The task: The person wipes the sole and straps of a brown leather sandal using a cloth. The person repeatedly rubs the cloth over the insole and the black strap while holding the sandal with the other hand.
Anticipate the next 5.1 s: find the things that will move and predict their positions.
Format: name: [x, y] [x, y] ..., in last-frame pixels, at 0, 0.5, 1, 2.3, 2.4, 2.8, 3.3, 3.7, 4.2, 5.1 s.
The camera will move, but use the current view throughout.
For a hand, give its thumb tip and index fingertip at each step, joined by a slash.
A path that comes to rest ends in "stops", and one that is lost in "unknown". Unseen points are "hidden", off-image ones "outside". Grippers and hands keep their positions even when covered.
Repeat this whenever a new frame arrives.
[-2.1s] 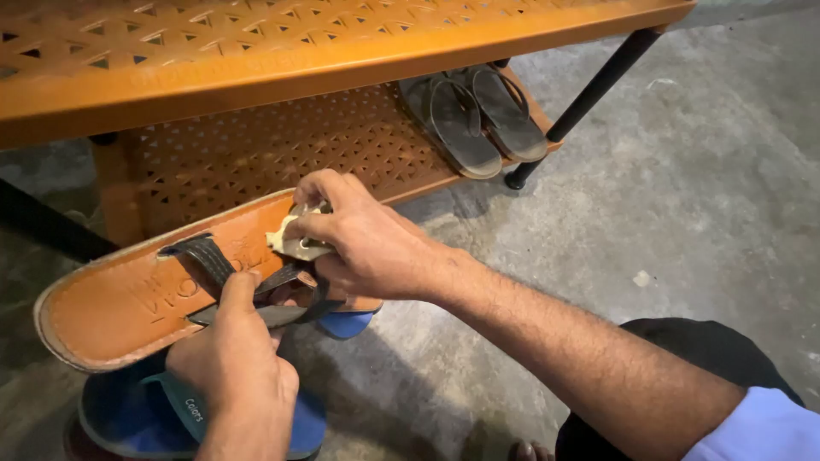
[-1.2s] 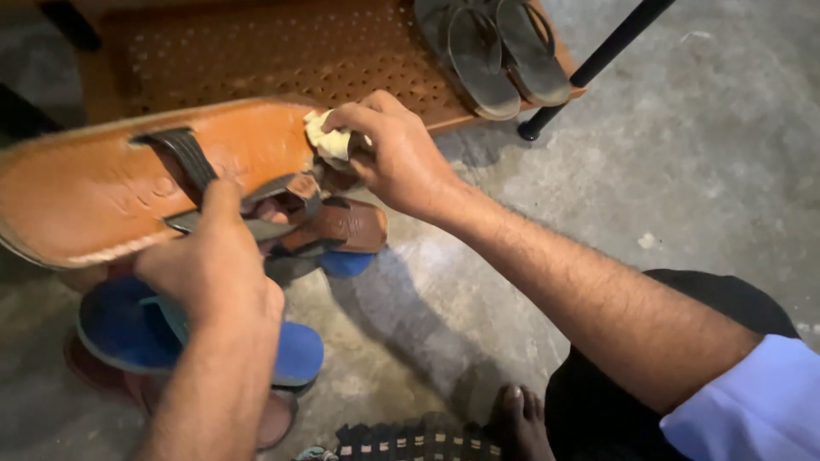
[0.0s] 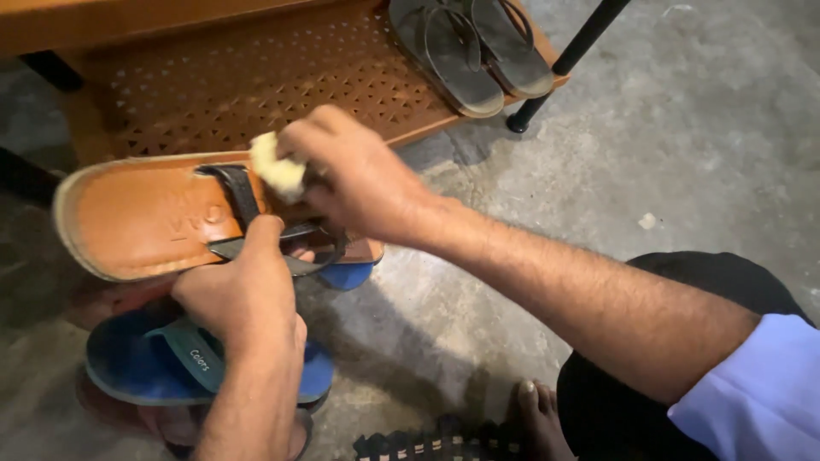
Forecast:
brown leather sandal with black straps: [211, 214] [156, 198] [208, 212] [267, 188] [258, 189] [251, 171] [243, 186] [211, 200] [210, 217] [326, 190]
pale yellow cloth: [278, 164] [317, 182] [267, 172] [290, 162] [275, 154] [211, 168] [249, 215] [278, 154] [272, 195] [322, 187]
left hand: [265, 213]/[239, 207] [206, 198]/[163, 194] [263, 212]/[224, 198] [299, 214]/[284, 239] [298, 217]/[286, 235] [294, 222]/[279, 241] [289, 214]/[279, 201] [252, 212]/[250, 213] [269, 225]/[274, 224] [339, 250]/[357, 285]
right hand: [312, 190]/[285, 155] [328, 194]/[322, 163] [299, 207]/[268, 170] [313, 194]/[292, 151] [302, 183]/[288, 145] [280, 208]/[263, 173] [305, 204]/[295, 186] [317, 161]/[319, 148] [274, 208]/[275, 180] [321, 200]/[312, 182]

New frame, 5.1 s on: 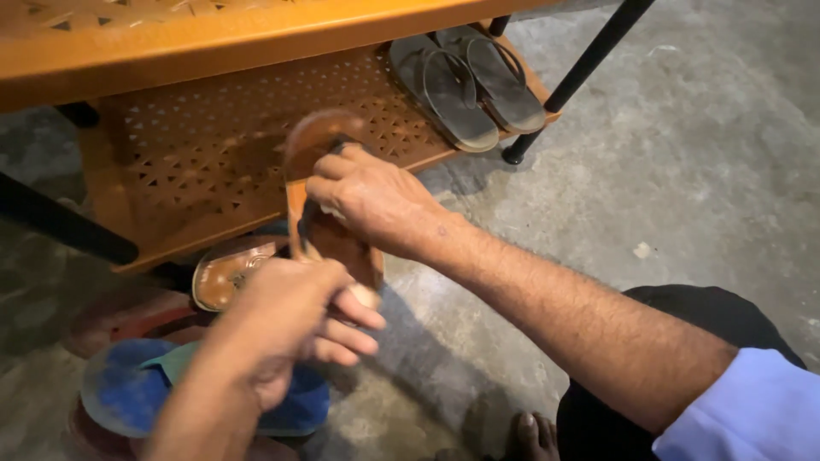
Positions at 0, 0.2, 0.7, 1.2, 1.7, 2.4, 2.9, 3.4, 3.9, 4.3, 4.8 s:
brown leather sandal with black straps: [331, 211] [313, 226] [321, 301] [257, 282] [251, 259] [279, 260] [277, 255] [261, 253] [274, 257] [254, 249] [258, 234]
pale yellow cloth: [327, 209] [322, 221] [311, 251] [298, 284] [302, 242] [278, 241] [275, 244] [276, 238] [324, 245] [310, 240] [318, 196]
left hand: [342, 270]/[359, 304] [275, 235]/[241, 212] [254, 236]/[242, 217] [240, 215]/[263, 235] [219, 225]/[231, 227] [243, 213]/[267, 215] [243, 219]/[257, 214] [234, 212]/[254, 210] [223, 208]/[246, 218] [211, 209]/[234, 208] [225, 207]/[245, 201]
right hand: [325, 221]/[318, 203] [319, 248]/[307, 238] [304, 300]/[290, 292] [304, 295]/[272, 283] [302, 263]/[298, 220] [277, 251]/[262, 231] [305, 268]/[280, 260] [283, 250]/[277, 239] [353, 250]/[338, 237] [326, 254]/[335, 232] [309, 231]/[342, 171]

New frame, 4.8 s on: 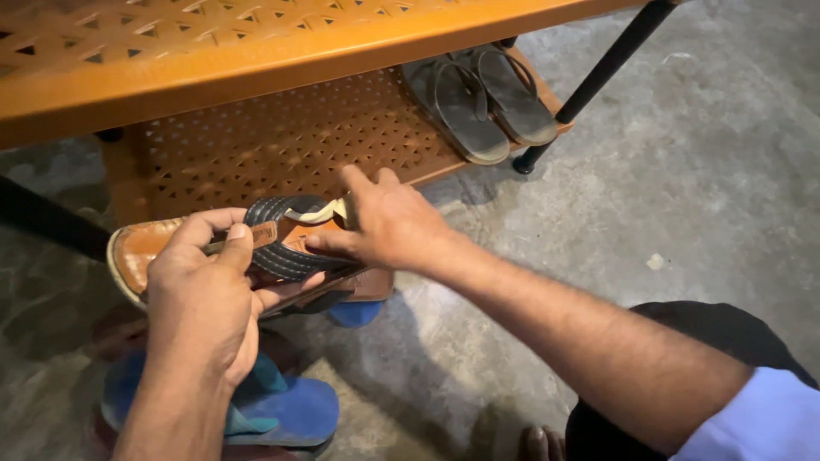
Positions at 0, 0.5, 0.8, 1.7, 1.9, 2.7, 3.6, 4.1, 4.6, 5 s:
brown leather sandal with black straps: [269, 250] [270, 251] [266, 254] [255, 261] [259, 252] [250, 257] [224, 264] [279, 261] [294, 260] [285, 256]
pale yellow cloth: [327, 211] [333, 209] [330, 211] [374, 166] [345, 226] [314, 232] [357, 190] [309, 219] [303, 198] [298, 218]
left hand: [237, 225]/[257, 218] [232, 225]/[252, 217] [232, 227]/[253, 222] [210, 236]/[225, 230] [221, 232]/[238, 225] [224, 225]/[244, 217] [251, 249]/[239, 254] [337, 285]/[309, 290] [347, 291]/[318, 298] [341, 284]/[319, 290]
right hand: [318, 246]/[350, 186] [318, 234]/[342, 187] [328, 227]/[339, 205] [356, 189]/[370, 142] [354, 213]/[349, 203] [334, 247]/[313, 225] [368, 198]/[362, 174] [300, 241]/[287, 213] [280, 205]/[279, 187] [298, 204]/[273, 188]

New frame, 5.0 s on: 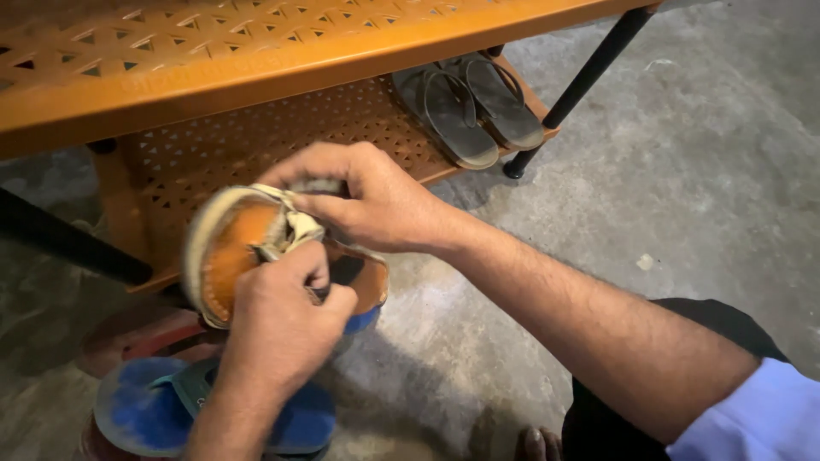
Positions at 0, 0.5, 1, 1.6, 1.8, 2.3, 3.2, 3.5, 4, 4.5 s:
brown leather sandal with black straps: [284, 259] [206, 249] [235, 233] [290, 207] [293, 245] [267, 254] [286, 218] [280, 208] [258, 199] [289, 196]
pale yellow cloth: [297, 220] [357, 198] [306, 259] [354, 197] [342, 207] [281, 223] [362, 171] [391, 157] [399, 286] [341, 305]
left hand: [340, 286]/[318, 292] [248, 237]/[230, 264] [217, 233]/[214, 242] [251, 257]/[165, 217] [271, 255]/[249, 226] [254, 257]/[254, 235] [218, 237]/[224, 227] [187, 237]/[200, 229] [220, 264]/[221, 249] [290, 262]/[290, 250]
right hand: [297, 206]/[272, 191] [361, 188]/[352, 186] [320, 230]/[325, 234] [335, 195]/[331, 171] [336, 225]/[326, 201] [298, 236]/[259, 205] [373, 166]/[359, 151] [405, 156]/[406, 155] [376, 250]/[375, 258] [319, 262]/[325, 267]

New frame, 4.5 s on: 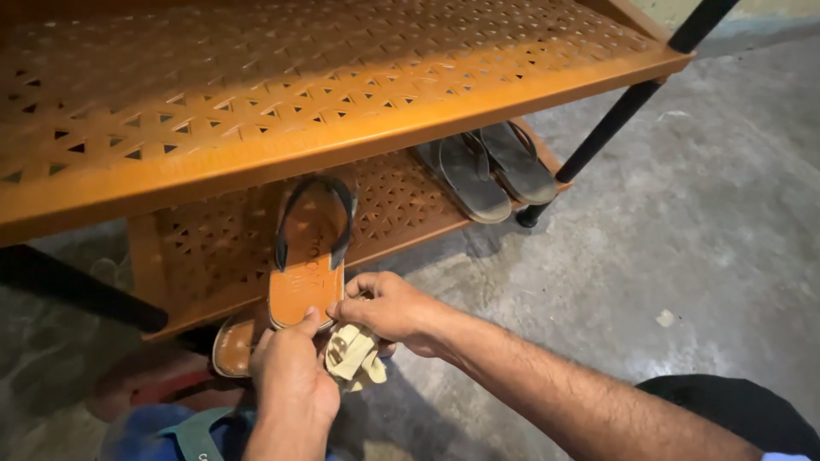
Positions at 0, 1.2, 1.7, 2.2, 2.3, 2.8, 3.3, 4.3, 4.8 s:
brown leather sandal with black straps: [310, 250] [218, 262] [220, 251] [217, 262] [213, 259] [206, 256] [213, 252] stops
pale yellow cloth: [355, 355] [279, 343] [274, 345] [271, 355] [270, 350] [265, 348] [401, 333] [355, 401] [372, 415]
brown leather sandal with black straps and torn insole: [263, 346] [263, 346] [263, 346] [263, 346] [263, 346] [263, 346] [263, 346] [317, 378] [324, 357]
left hand: [307, 309]/[308, 296] [243, 315]/[247, 314] [235, 316]/[238, 314] [238, 320]/[242, 318] [237, 322]/[241, 320] [231, 322]/[234, 318] [145, 361]/[155, 371] [284, 359]/[293, 360] [317, 345]/[325, 343]
right hand: [335, 311]/[341, 316] [270, 297]/[274, 266] [262, 297]/[267, 264] [257, 304]/[263, 269] [256, 304]/[263, 269] [254, 303]/[264, 268] [358, 306]/[364, 308] [332, 375]/[316, 370] [342, 406]/[323, 404]

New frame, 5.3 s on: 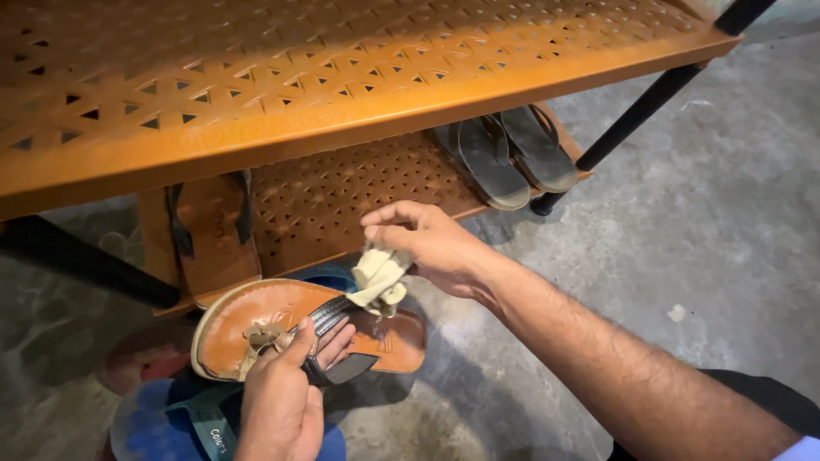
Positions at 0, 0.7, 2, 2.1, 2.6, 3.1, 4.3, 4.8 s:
pale yellow cloth: [379, 279] [365, 268] [344, 266] [330, 268] [346, 255] [324, 262] [335, 271] [329, 264]
brown leather sandal with black straps and torn insole: [310, 333] [280, 308] [265, 299] [264, 304] [286, 295] [275, 311] stops
left hand: [302, 322]/[323, 318] [303, 315]/[322, 294] [300, 297]/[309, 283] [301, 293]/[308, 279] [315, 270]/[314, 265] [313, 291]/[310, 282] [311, 301]/[312, 278] [311, 296]/[316, 284]
right hand: [375, 238]/[365, 228] [367, 253]/[355, 251] [351, 268]/[338, 253] [336, 267]/[324, 243] [343, 245]/[332, 253] [333, 271]/[310, 258] [343, 271]/[312, 262] [348, 270]/[316, 249]

